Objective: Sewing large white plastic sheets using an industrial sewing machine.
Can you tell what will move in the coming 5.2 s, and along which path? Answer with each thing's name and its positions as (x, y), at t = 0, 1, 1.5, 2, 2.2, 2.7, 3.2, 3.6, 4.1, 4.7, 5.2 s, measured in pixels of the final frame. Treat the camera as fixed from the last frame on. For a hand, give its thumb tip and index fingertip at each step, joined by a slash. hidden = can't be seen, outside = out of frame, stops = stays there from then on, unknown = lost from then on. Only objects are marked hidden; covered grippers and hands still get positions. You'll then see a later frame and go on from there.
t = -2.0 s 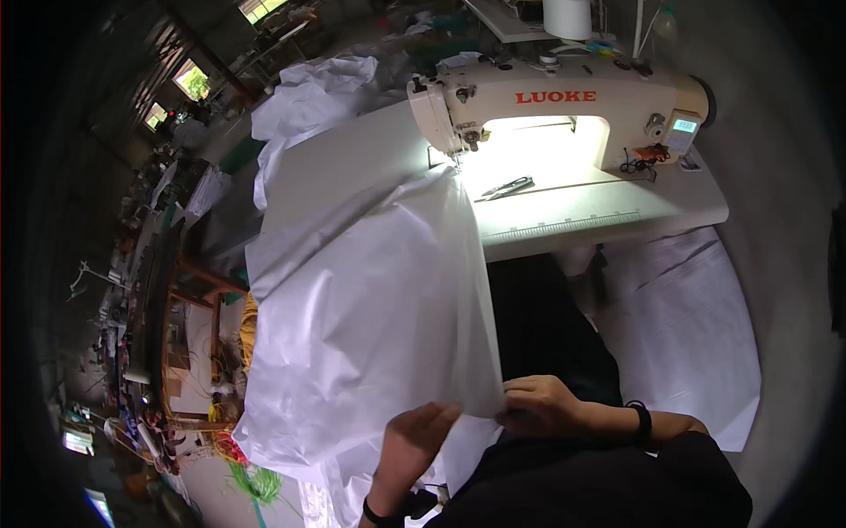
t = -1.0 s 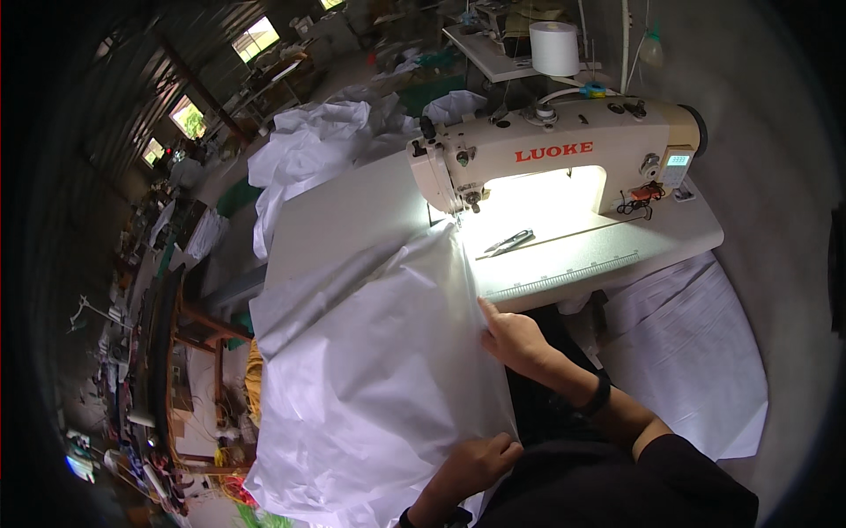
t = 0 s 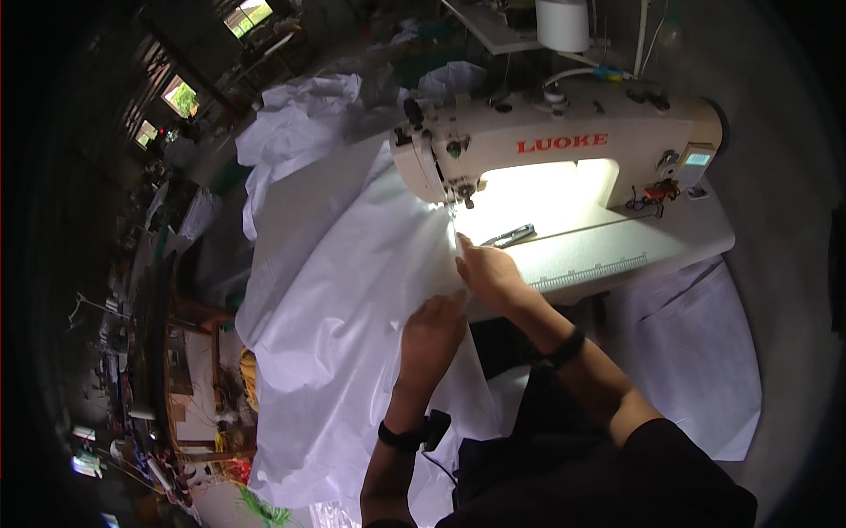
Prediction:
large white plastic sheet: (360, 323) (373, 338) (374, 342) (375, 354) (370, 361) (363, 364) (365, 341) (353, 319) (359, 328) (370, 330) (374, 328)
left hand: (456, 322)/(453, 301) (416, 442)/(409, 439) (442, 462)/(437, 454) (469, 456)/(470, 451) (473, 458)/(473, 451) (478, 455)/(480, 449) (483, 445)/(485, 439) (466, 362)/(469, 356) (454, 350)/(446, 331) (441, 391)/(415, 372) (454, 379)/(434, 364)
right hand: (462, 264)/(469, 247) (475, 381)/(472, 373) (470, 455)/(468, 449) (532, 403)/(543, 382) (514, 465)/(525, 458) (516, 426)/(497, 417) (484, 318)/(477, 289) (471, 289)/(472, 267) (478, 289)/(482, 259) (544, 386)/(540, 380) (578, 351)/(584, 356)

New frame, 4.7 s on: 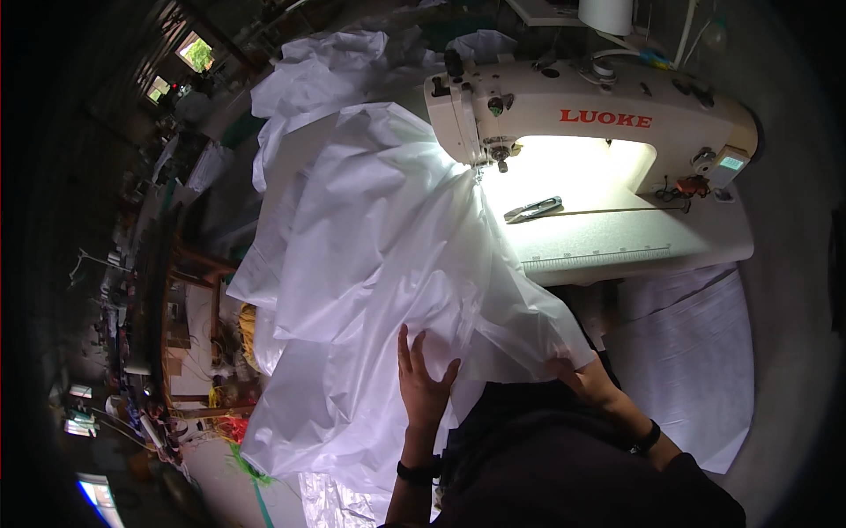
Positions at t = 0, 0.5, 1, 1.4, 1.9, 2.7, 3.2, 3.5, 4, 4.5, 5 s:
large white plastic sheet: (379, 290) (384, 288) (382, 292) (384, 296) (386, 295) (396, 298) (400, 298) (401, 296) (390, 301) (389, 302) (379, 299)
left hand: (447, 361)/(423, 339) (461, 350)/(442, 332) (454, 376)/(450, 373) (469, 381)/(470, 372) (474, 373)/(463, 359) (485, 376)/(481, 375) (480, 393)/(487, 389) (482, 393)/(481, 379) (499, 386)/(502, 375) (491, 376)/(490, 374) (502, 393)/(505, 384)
right hand: (554, 367)/(550, 360) (591, 335)/(595, 341) (586, 335)/(604, 306) (493, 357)/(487, 355) (530, 366)/(523, 371) (516, 379)/(518, 375) (496, 455)/(472, 432) (601, 352)/(615, 327) (523, 398)/(520, 386) (518, 321)/(506, 305) (499, 277)/(505, 254)

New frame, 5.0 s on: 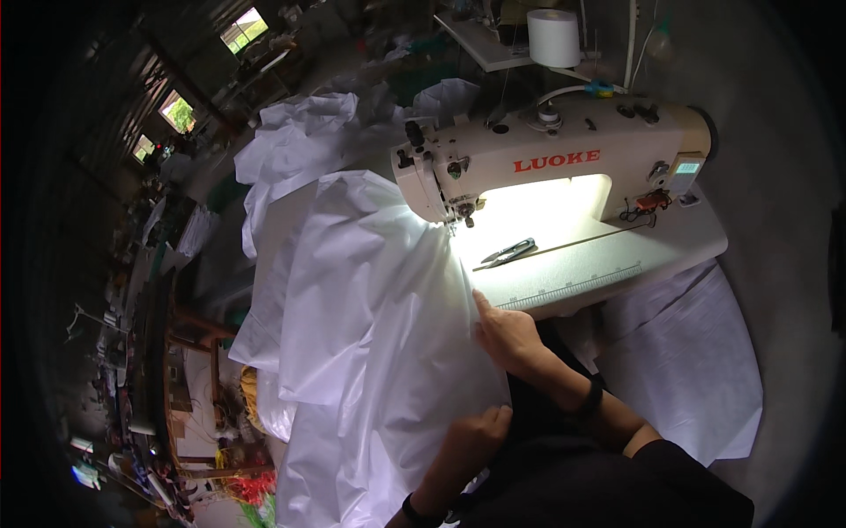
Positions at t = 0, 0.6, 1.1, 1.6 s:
large white plastic sheet: (374, 354) (375, 352) (358, 334) (345, 339)
left hand: (499, 426)/(500, 417) (558, 447)/(565, 437) (468, 389)/(471, 376) (472, 408)/(477, 394)
right hand: (482, 321)/(486, 299) (497, 347)/(491, 317) (480, 341)/(473, 310) (467, 278)/(468, 260)

